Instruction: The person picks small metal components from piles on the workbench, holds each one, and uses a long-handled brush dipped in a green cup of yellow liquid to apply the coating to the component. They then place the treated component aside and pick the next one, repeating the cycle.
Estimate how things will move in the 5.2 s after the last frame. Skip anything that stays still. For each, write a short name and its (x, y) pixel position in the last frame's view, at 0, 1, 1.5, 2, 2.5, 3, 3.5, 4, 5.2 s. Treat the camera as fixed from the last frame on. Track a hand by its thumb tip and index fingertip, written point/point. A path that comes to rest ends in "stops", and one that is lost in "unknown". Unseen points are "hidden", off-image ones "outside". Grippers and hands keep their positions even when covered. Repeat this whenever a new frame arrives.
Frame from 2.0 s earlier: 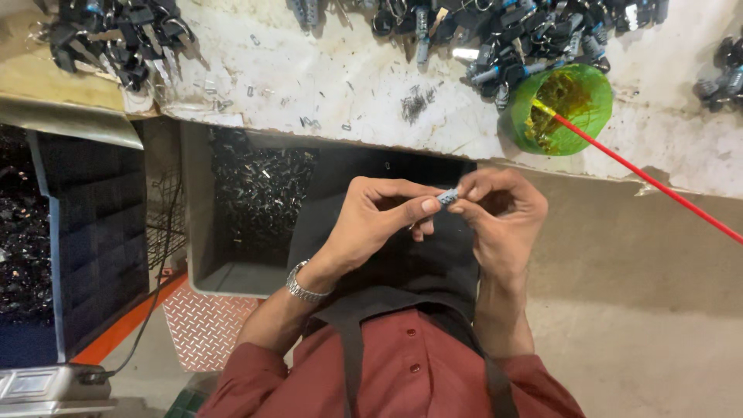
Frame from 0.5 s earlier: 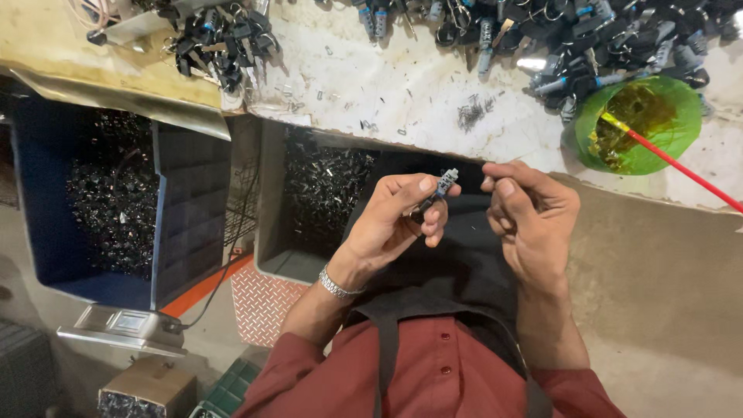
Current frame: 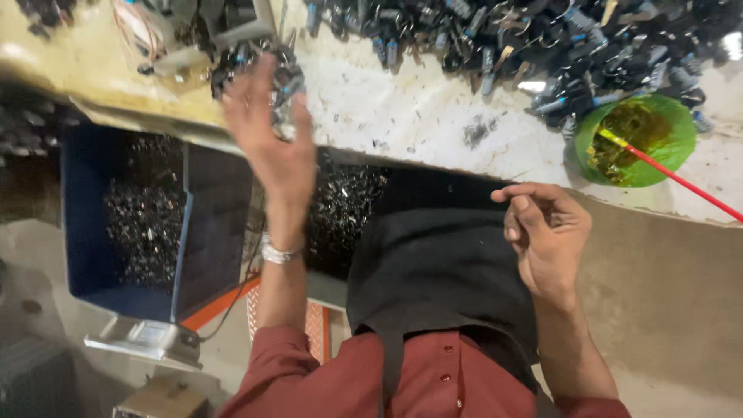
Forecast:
red long-handled brush: (685, 183) (685, 183) (685, 183) (741, 239) (644, 241) (649, 253) (692, 186) (728, 221) (728, 221)
lock cylinder with black keys: (399, 168) (299, 102) stops
lock cylinder with black keys: hidden (474, 214) (488, 217) (492, 221) (508, 207) (490, 205) (372, 200) hidden hidden
lock cylinder with black keys: hidden hidden hidden hidden hidden hidden hidden (362, 79) (497, 215)
left hand: (307, 95)/(279, 69) (461, 200)/(487, 200) (476, 216)/(488, 210) (476, 203)/(498, 213) (489, 193)/(513, 199) (470, 191)/(498, 196) (372, 191)/(364, 189) (375, 75)/(363, 65) (499, 226)/(494, 193)
right hand: (519, 198)/(513, 193) (503, 212)/(508, 214) (508, 217)/(519, 214) outside/(718, 221) (699, 265)/(672, 250) (708, 266)/(676, 250) (708, 208)/(685, 204) (497, 193)/(512, 169) (516, 211)/(523, 207)

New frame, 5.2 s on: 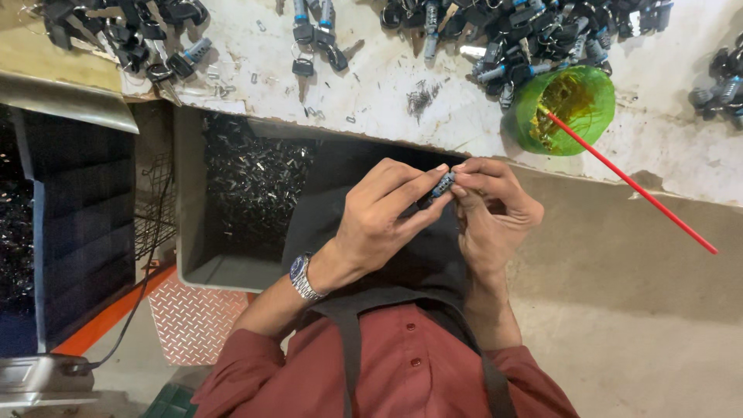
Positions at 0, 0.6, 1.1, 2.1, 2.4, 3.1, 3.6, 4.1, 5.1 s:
red long-handled brush: (628, 180) (628, 180) (635, 200) (611, 169) (628, 185) (628, 185) (628, 185) (628, 185) (641, 218)
lock cylinder with black keys: (440, 187) (452, 186) (446, 166) hidden hidden hidden hidden hidden hidden
lock cylinder with black keys: (326, 20) (326, 20) (326, 20) (326, 20) (338, 21) (398, 143) (433, 174) (448, 178) (428, 169)
left hand: (443, 198)/(441, 165) (444, 200)/(449, 168) (440, 182)/(438, 153) (333, 166)/(316, 132) (349, 31)/(323, 19) (400, 156)/(394, 121) (430, 188)/(427, 160) (438, 191)/(437, 162) (411, 178)/(406, 153)
right hand: (455, 181)/(463, 177) (471, 183)/(483, 180) (684, 218)/(635, 204) (629, 176)/(613, 169) (532, 174)/(528, 180) (454, 126)/(458, 118) (450, 169)/(461, 164) (603, 186)/(604, 175) (658, 236)/(654, 219)

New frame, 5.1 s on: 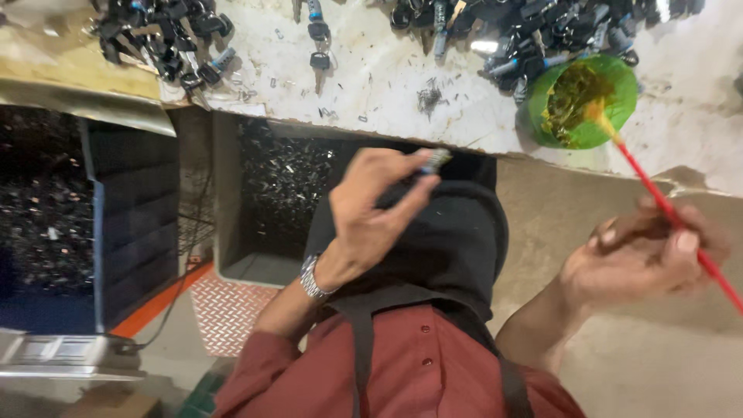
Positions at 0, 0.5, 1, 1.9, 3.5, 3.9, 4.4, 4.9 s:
red long-handled brush: (673, 215) (659, 181) stops
lock cylinder with black keys: (315, 13) (324, 19) (408, 144) (455, 183) hidden hidden hidden hidden
lock cylinder with black keys: hidden hidden hidden hidden hidden (327, 65) (406, 127) (420, 150)
left hand: (422, 174)/(415, 149) (343, 25)/(309, 8) (408, 158)/(403, 126) (447, 194)/(443, 174) unknown
right hand: (696, 236)/(692, 217) (470, 174)/(482, 149) (473, 164)/(478, 156) (508, 174)/(528, 173) (498, 179)/(498, 172) (439, 139)/(456, 95) (463, 136)/(468, 125) (467, 150)/(471, 139)

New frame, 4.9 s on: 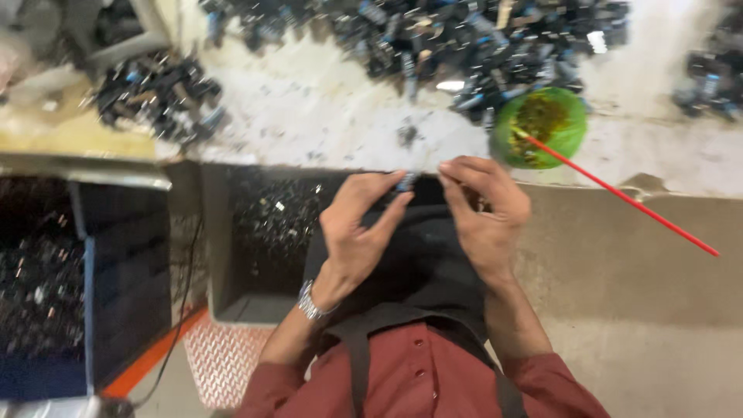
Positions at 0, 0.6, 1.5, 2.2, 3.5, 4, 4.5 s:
red long-handled brush: (620, 195) (620, 195) (534, 206) (523, 141) hidden hidden (598, 196)
lock cylinder with black keys: (403, 183) (429, 189) (407, 194) (356, 195) hidden hidden hidden
left hand: (404, 195)/(396, 172) (409, 214)/(413, 199) (408, 206)/(394, 183) (361, 204)/(345, 184) unknown
right hand: (445, 179)/(448, 169) (449, 191)/(454, 189) (576, 217)/(558, 206) (526, 170)/(521, 162) unknown

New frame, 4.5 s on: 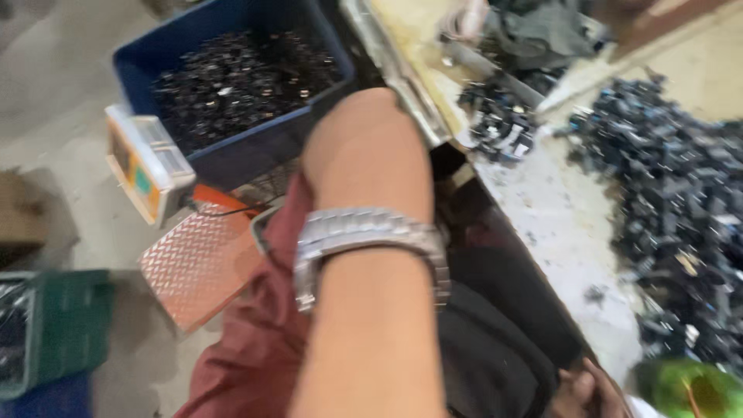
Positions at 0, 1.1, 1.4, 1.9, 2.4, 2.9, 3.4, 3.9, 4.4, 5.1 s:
right hand: (596, 367)/(598, 360) (581, 358)/(589, 358) (622, 360)/(611, 367) (606, 346)/(601, 352) (605, 375)/(608, 373) (561, 333)/(569, 328) (542, 322)/(547, 308) (543, 360)/(553, 348) (576, 332)/(611, 321) (595, 347)/(608, 342)

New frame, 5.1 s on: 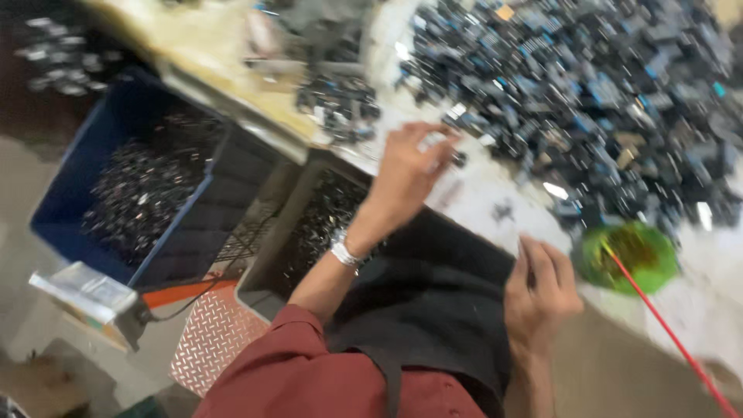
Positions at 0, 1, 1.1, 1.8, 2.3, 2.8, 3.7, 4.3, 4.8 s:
lock cylinder with black keys: (447, 151) (454, 157) (454, 157) (454, 157) (454, 157) (444, 150) (511, 265) (514, 275) (494, 297)
left hand: (455, 156)/(466, 135) (468, 382)/(453, 400) (464, 370)/(458, 386) outside (413, 248)/(428, 250) (434, 161)/(436, 144) (496, 259)/(507, 268) (511, 281)/(515, 274) (489, 300)/(492, 296)
right hand: (523, 248)/(528, 239) (491, 277)/(494, 272) (486, 277)/(491, 272) (482, 274)/(486, 269) (517, 280)/(520, 278) (515, 281)/(518, 276) (530, 268)/(534, 263) (526, 278)/(533, 265) (503, 302)/(503, 291)

